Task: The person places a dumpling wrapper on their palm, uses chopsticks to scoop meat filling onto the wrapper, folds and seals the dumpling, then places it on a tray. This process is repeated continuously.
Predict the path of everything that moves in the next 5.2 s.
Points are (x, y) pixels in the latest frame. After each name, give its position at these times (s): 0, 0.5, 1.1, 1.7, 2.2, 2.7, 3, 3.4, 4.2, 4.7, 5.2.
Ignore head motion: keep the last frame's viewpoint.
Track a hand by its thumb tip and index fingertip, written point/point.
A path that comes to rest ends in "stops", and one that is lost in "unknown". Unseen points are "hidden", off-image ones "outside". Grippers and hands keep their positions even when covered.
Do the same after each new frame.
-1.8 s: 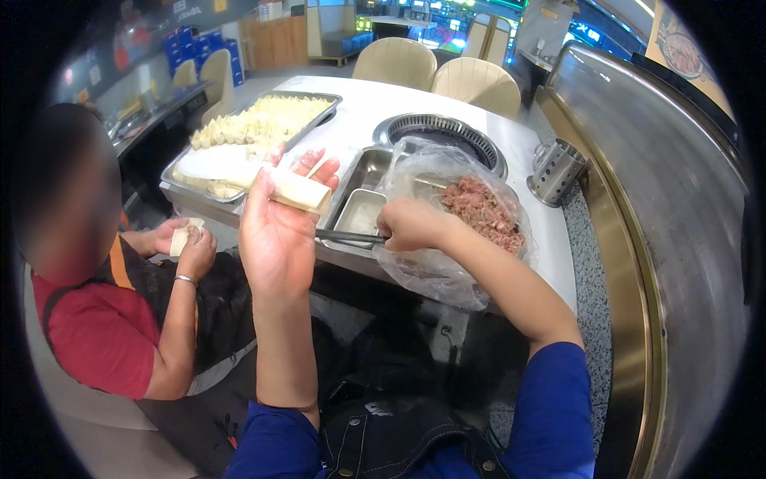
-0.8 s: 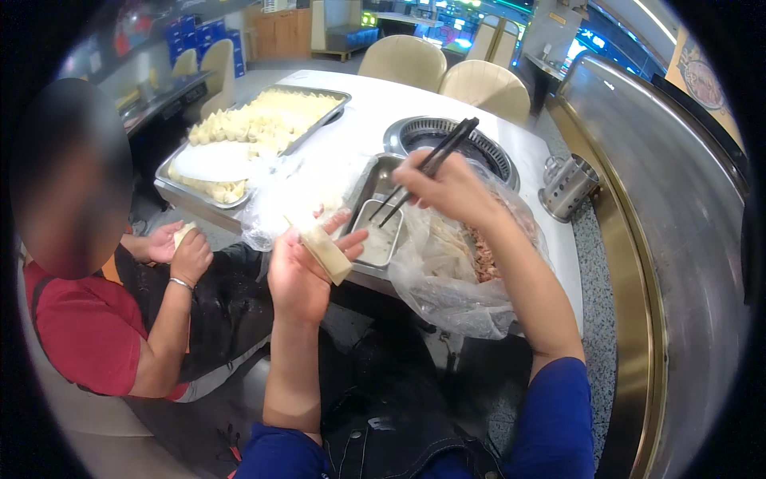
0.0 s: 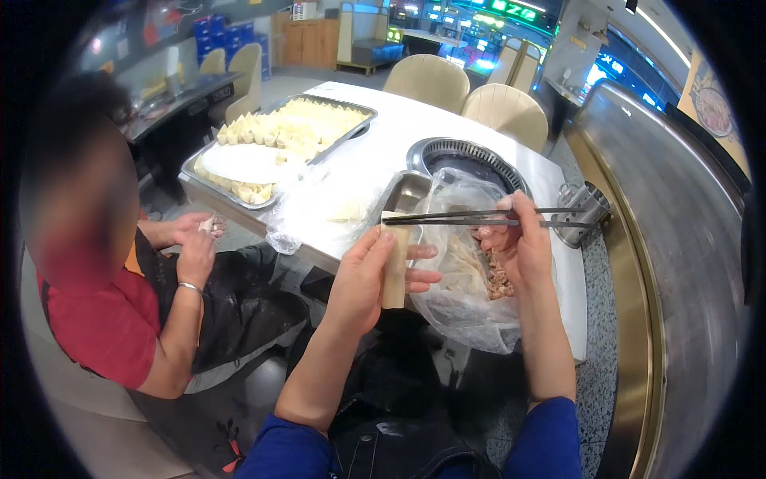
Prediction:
pale yellow dumpling wrapper: (395, 259) (360, 254) (392, 230) (401, 229) (455, 294) (435, 266) (452, 208) (485, 204) (494, 198) (505, 213) (498, 232)
pair of black chopsticks: (488, 218) (446, 197) (514, 225) (524, 224) (468, 190) (431, 231) (420, 231) stops
left hand: (387, 233)/(409, 229) (341, 227)/(361, 214) (378, 212)/(394, 197) (380, 210)/(397, 191) (442, 272)/(458, 249) (420, 242)/(439, 220) (434, 192)/(448, 175) (461, 204)/(477, 196) (477, 197)/(484, 179) (489, 218)/(495, 210) (485, 234)/(494, 226)
right hand: (522, 195)/(504, 203) (421, 194)/(425, 208) (519, 195)/(507, 209) (530, 192)/(519, 207) (468, 207)/(471, 205) (446, 220)/(448, 216) (473, 222)/(470, 235) (505, 205)/(502, 207) (512, 205)/(509, 207) (516, 217)/(512, 220) (507, 229)/(509, 237)

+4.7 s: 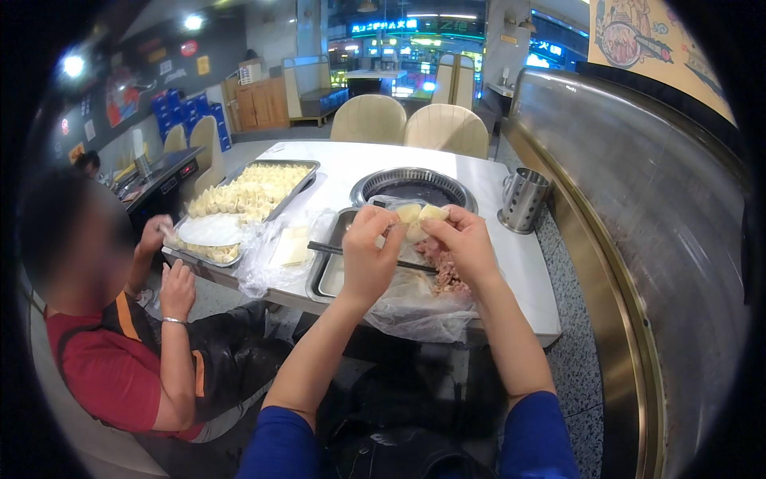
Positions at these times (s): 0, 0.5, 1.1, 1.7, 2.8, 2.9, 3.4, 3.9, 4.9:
pale yellow dumpling wrapper: (415, 219) (414, 237) (408, 243) (424, 244) (444, 277) (442, 277) (455, 255) (347, 124) (222, 189)
left hand: (400, 227)/(403, 219) (401, 242)/(406, 233) (401, 245)/(398, 238) (417, 248)/(419, 244) (438, 269)/(431, 265) (438, 270)/(431, 264) (448, 277)/(448, 253) (346, 140)/(344, 125) (229, 193)/(228, 191)
right hand: (427, 220)/(427, 224) (422, 232)/(428, 239) (412, 252)/(422, 249) (431, 251)/(440, 253) (447, 272)/(453, 275) (448, 271)/(452, 275) (459, 251)/(457, 251) (514, 230)/(507, 220) (533, 243)/(527, 234)

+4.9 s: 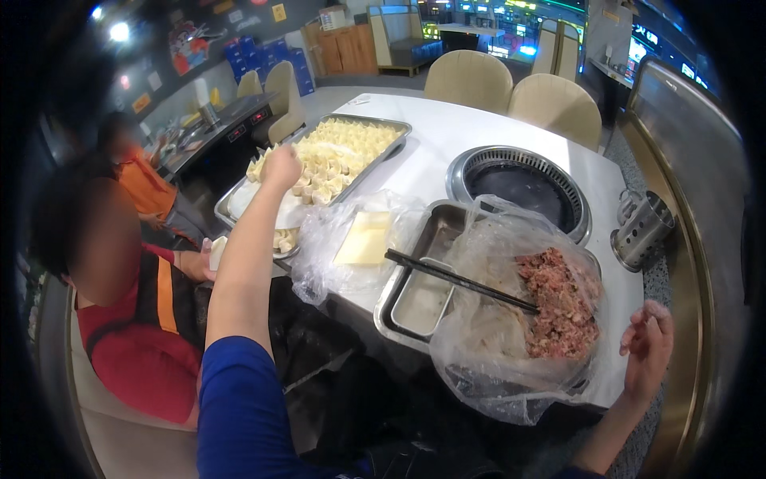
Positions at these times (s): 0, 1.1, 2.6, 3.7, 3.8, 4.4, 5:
pair of black chopsticks: (462, 281) hidden (627, 307) (620, 314) (621, 318) (623, 309) (630, 321)
pale yellow dumpling wrapper: (365, 238) (390, 239) (463, 331) (459, 303) (458, 304) (460, 305) (473, 303)
left hand: (294, 159)/(293, 155) (359, 287)/(351, 277) (428, 311)/(470, 302) (423, 282)/(469, 275) stops
right hand: (650, 318)/(647, 303) (367, 229)/(374, 227) (591, 302)/(589, 307) (610, 295)/(602, 300) (603, 301)/(596, 306) (620, 287)/(604, 296) (619, 291)/(608, 295)

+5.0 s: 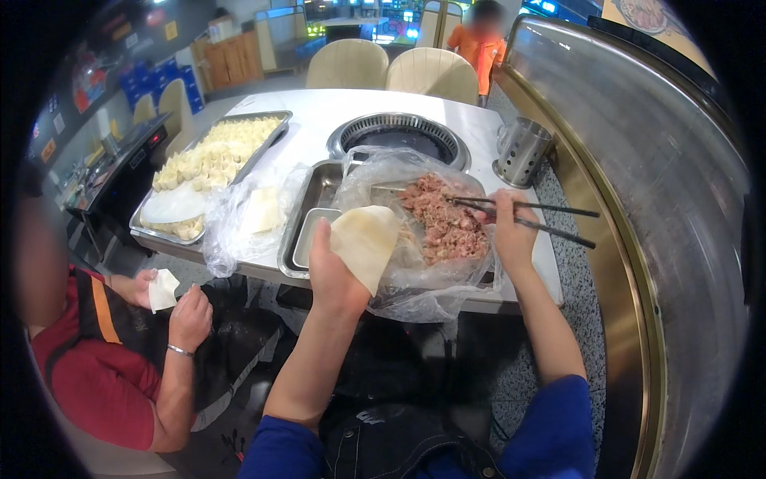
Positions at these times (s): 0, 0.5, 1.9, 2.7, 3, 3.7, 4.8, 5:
pair of black chopsticks: (522, 214) (532, 224) (327, 192) (398, 267) (447, 319) stops
pale yellow dumpling wrapper: (367, 241) (377, 238) (318, 262) (358, 260) (393, 259) (448, 265) (514, 234) (513, 235)
lump of minced meat filling: hidden hidden (314, 257) (356, 255) (392, 256) hidden hidden hidden
right hand: (501, 192)/(493, 200) (501, 199)/(494, 205) (367, 207)/(367, 205) (378, 229)/(385, 186) (420, 227)/(425, 215) (471, 259)/(471, 252) (528, 242)/(516, 240) (528, 246)/(513, 239)

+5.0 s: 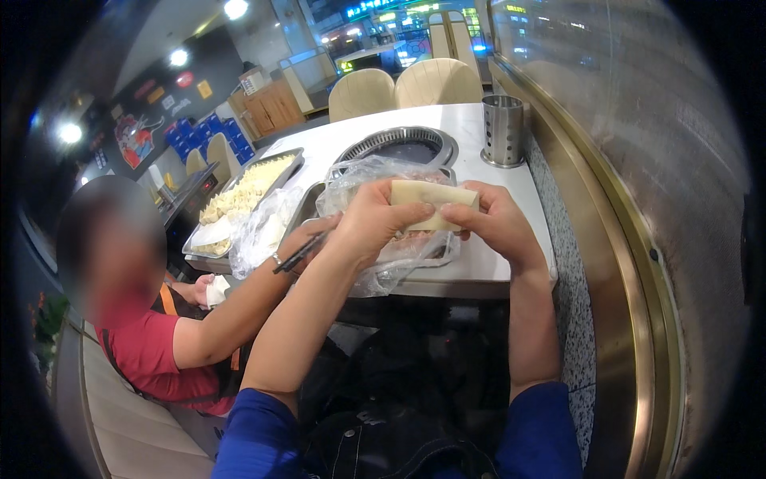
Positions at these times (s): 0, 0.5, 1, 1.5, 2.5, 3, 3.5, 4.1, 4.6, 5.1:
pair of black chopsticks: (306, 249) (306, 249) (306, 249) (306, 249) (306, 249) (306, 249) (306, 249) (381, 194) (423, 165) (300, 187)
pale yellow dumpling wrapper: (433, 202) (435, 203) (433, 206) (436, 208) (428, 212) (425, 196) (254, 232) (229, 276) (273, 260) (265, 266)
left hand: (433, 210)/(434, 195) (432, 211)/(434, 196) (430, 215)/(432, 200) (430, 219)/(431, 203) (408, 210)/(429, 189) (413, 198)/(414, 177) (235, 230)/(254, 203) (215, 275)/(229, 253) (255, 250)/(274, 232) (247, 256)/(266, 240)
right hand: (447, 209)/(443, 208) (450, 211)/(445, 206) (445, 218)/(438, 214) (445, 220)/(439, 214) (451, 203)/(433, 199) (449, 191)/(435, 194) (395, 215)/(396, 196) (296, 233)/(295, 222) (454, 151)/(462, 156) (328, 182)/(333, 192)

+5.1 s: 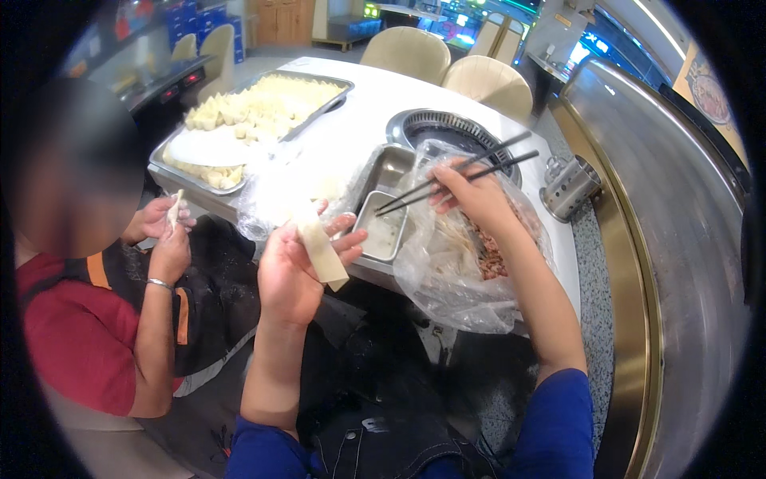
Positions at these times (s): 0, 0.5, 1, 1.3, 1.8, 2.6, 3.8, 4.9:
pair of black chopsticks: (455, 177) (465, 180) (506, 171) (480, 175) (537, 215) hidden (416, 218) (416, 218)
pale yellow dumpling wrapper: (318, 245) (370, 225) (376, 233) (394, 224) (413, 211) (338, 177) (450, 142) (458, 188)
left hand: (294, 222)/(326, 204) (359, 201)/(381, 193) (371, 209)/(390, 197) (399, 229)/(391, 179) (430, 227)/(403, 168) (347, 189)/(327, 136) (441, 140)/(438, 116) (433, 192)/(445, 181)
right hand: (442, 168)/(434, 178) (501, 165)/(480, 169) (506, 160)/(489, 166) (449, 179)/(443, 188) (561, 187)/(545, 190) (405, 201)/(401, 196) (470, 142)/(463, 144) (465, 189)/(469, 198)

